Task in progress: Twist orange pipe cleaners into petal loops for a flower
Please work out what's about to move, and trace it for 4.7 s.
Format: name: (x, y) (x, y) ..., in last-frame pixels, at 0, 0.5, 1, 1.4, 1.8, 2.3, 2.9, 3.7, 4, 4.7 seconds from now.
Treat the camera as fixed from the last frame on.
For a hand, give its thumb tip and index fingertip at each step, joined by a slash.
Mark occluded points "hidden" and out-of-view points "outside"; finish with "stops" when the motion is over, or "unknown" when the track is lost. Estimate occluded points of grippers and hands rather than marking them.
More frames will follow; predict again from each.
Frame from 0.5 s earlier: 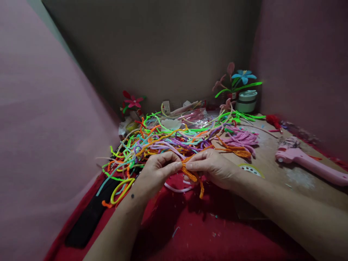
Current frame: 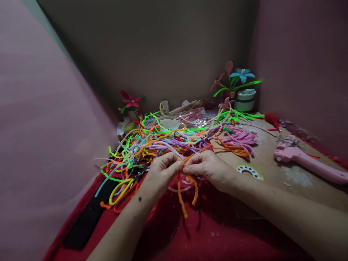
orange pipe cleaner petal: (185, 175) (188, 178) (188, 166) (192, 159) (194, 156) (193, 161) (194, 161) (195, 158) (194, 161) (190, 163)
left hand: (186, 162)/(183, 169) (185, 161)/(183, 167) (191, 163)/(193, 172) (198, 167)/(197, 176) (199, 166)/(195, 177) (193, 165)/(193, 169) (200, 183)/(198, 176) (191, 169)/(196, 164) (188, 168)/(194, 171) (189, 169)/(192, 172)
right hand: (184, 171)/(189, 177) (182, 173)/(190, 182) (186, 161)/(190, 165) (190, 154)/(194, 158) (192, 151)/(198, 156) (191, 150)/(197, 155) (189, 153)/(193, 156) (193, 151)/(196, 153) (190, 156)/(195, 159) (187, 160)/(195, 166)

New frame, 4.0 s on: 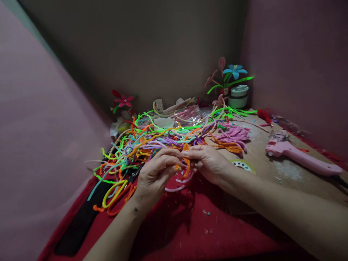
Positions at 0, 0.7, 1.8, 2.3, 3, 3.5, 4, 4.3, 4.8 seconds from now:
orange pipe cleaner petal: (186, 160) (183, 162) (179, 161) (184, 168) (182, 166) (184, 164) stops
left hand: (180, 168)/(186, 171) (181, 169)/(185, 171) (182, 179)/(189, 178) (180, 170)/(182, 174) (177, 164)/(171, 158) (184, 178)/(181, 189) (181, 165)/(180, 165) (186, 164)/(185, 166) (184, 162)/(182, 169)
right hand: (182, 155)/(187, 158) (179, 159)/(188, 165) (179, 169)/(185, 172) (179, 164)/(184, 168) (178, 162)/(182, 164) (180, 158)/(183, 161) (180, 156)/(181, 159) (180, 157)/(181, 159) (181, 152)/(184, 159)

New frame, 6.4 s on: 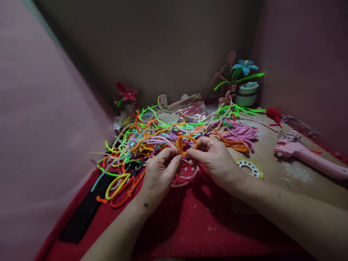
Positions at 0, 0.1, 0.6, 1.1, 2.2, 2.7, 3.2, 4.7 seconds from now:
orange pipe cleaner petal: (183, 147) (183, 147) (187, 147) (187, 151) (188, 155) (189, 156) (182, 152) (180, 157)
left hand: (183, 157)/(182, 159) (182, 157)/(182, 158) (181, 160)/(183, 150) (189, 164)/(192, 165) (184, 159)/(181, 145) (191, 165)/(188, 174) (179, 154)/(177, 150) (184, 157)/(185, 164)
right hand: (186, 151)/(194, 153) (188, 151)/(195, 154) (184, 156)/(189, 157) (184, 162)/(187, 162) (187, 146)/(193, 152) (190, 146)/(195, 152) (182, 156)/(186, 165) (183, 164)/(191, 174)

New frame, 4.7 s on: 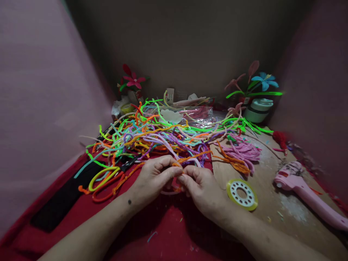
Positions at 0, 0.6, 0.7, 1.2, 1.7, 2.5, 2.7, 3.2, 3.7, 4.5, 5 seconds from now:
orange pipe cleaner petal: (177, 166) (177, 171) (177, 172) (174, 173) (173, 176) (183, 162) (185, 161) (191, 157) (186, 163) (192, 160) (185, 165)
left hand: (181, 168)/(181, 175) (178, 168)/(176, 178) (177, 169)/(174, 180) (181, 170)/(179, 177) (182, 176)/(177, 182) (183, 170)/(179, 171) (181, 174)/(176, 181) (175, 160)/(175, 164) (192, 178)/(190, 183) (196, 187)/(193, 191) (183, 169)/(182, 165)
right hand: (179, 175)/(185, 188) (176, 181)/(182, 190) (175, 182)/(181, 190) (172, 183)/(179, 190) (169, 187)/(177, 195) (182, 170)/(183, 176) (183, 169)/(188, 177) (188, 160)/(189, 159) (185, 168)/(181, 166) (188, 162)/(188, 161) (183, 168)/(182, 172)

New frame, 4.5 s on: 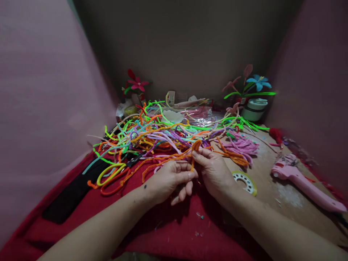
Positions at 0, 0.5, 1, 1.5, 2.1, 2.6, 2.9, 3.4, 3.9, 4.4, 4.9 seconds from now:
orange pipe cleaner petal: (194, 152) (188, 156) (184, 157) (188, 159) (190, 163) (190, 161) (186, 158) (184, 157) (184, 163) (184, 166) (184, 167)
left hand: (198, 175)/(196, 180) (187, 159)/(185, 157) (188, 161)/(185, 161) (182, 165)/(185, 167) (184, 168)/(187, 172) (184, 167)/(184, 173) (186, 164)/(185, 167) (186, 160)/(186, 160) (184, 163)/(186, 167) (184, 162)/(186, 167) (183, 157)/(184, 164)
right hand: (191, 153)/(190, 153) (186, 159)/(186, 163) (185, 160)/(189, 162) (185, 162)/(188, 164) (189, 169)/(188, 168) (190, 169)/(187, 166) (188, 166)/(190, 169) (182, 163)/(184, 172) (185, 171)/(190, 179) (182, 172)/(187, 181) (181, 172)/(188, 181)

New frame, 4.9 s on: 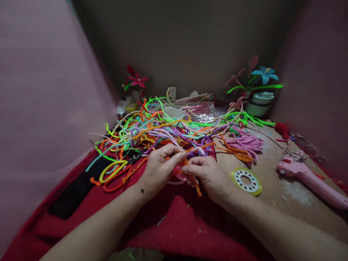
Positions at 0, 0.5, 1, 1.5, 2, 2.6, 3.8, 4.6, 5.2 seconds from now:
orange pipe cleaner petal: (186, 164) (187, 163) (186, 165) (185, 160) (186, 161) (187, 163) (186, 164) (189, 161) (190, 154)
left hand: (185, 154)/(185, 161) (188, 153)/(188, 158) (184, 157)/(182, 163) (193, 160)/(188, 162) (190, 161)/(186, 171) (189, 159)/(178, 171) (185, 155)/(176, 168) (188, 154)/(181, 167) (189, 160)/(187, 166)
right hand: (182, 169)/(190, 178) (185, 167)/(191, 176) (183, 170)/(190, 179) (186, 171)/(185, 176) (187, 172)/(185, 177) (185, 170)/(190, 178) (185, 170)/(192, 179) (187, 165)/(194, 175) (188, 157)/(195, 168)

